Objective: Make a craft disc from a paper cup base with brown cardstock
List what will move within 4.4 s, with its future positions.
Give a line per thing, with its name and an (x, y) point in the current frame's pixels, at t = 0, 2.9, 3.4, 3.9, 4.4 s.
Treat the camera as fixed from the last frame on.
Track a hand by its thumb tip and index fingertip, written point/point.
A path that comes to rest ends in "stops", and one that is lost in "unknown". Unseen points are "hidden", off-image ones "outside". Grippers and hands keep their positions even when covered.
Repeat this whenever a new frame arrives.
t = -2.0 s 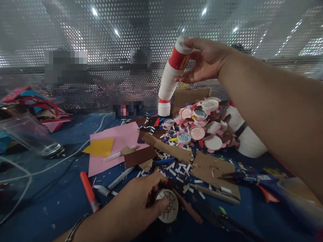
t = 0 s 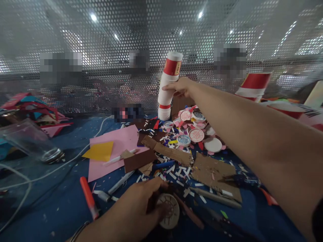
stack of red and white paper cups: (170, 79) (168, 86) stops
stack of red and white paper cups: hidden hidden hidden (247, 149) (206, 139)
left hand: (165, 208)/(170, 203) (179, 206)/(178, 198) (174, 205)/(172, 195) (171, 208)/(174, 201) (170, 208)/(172, 197)

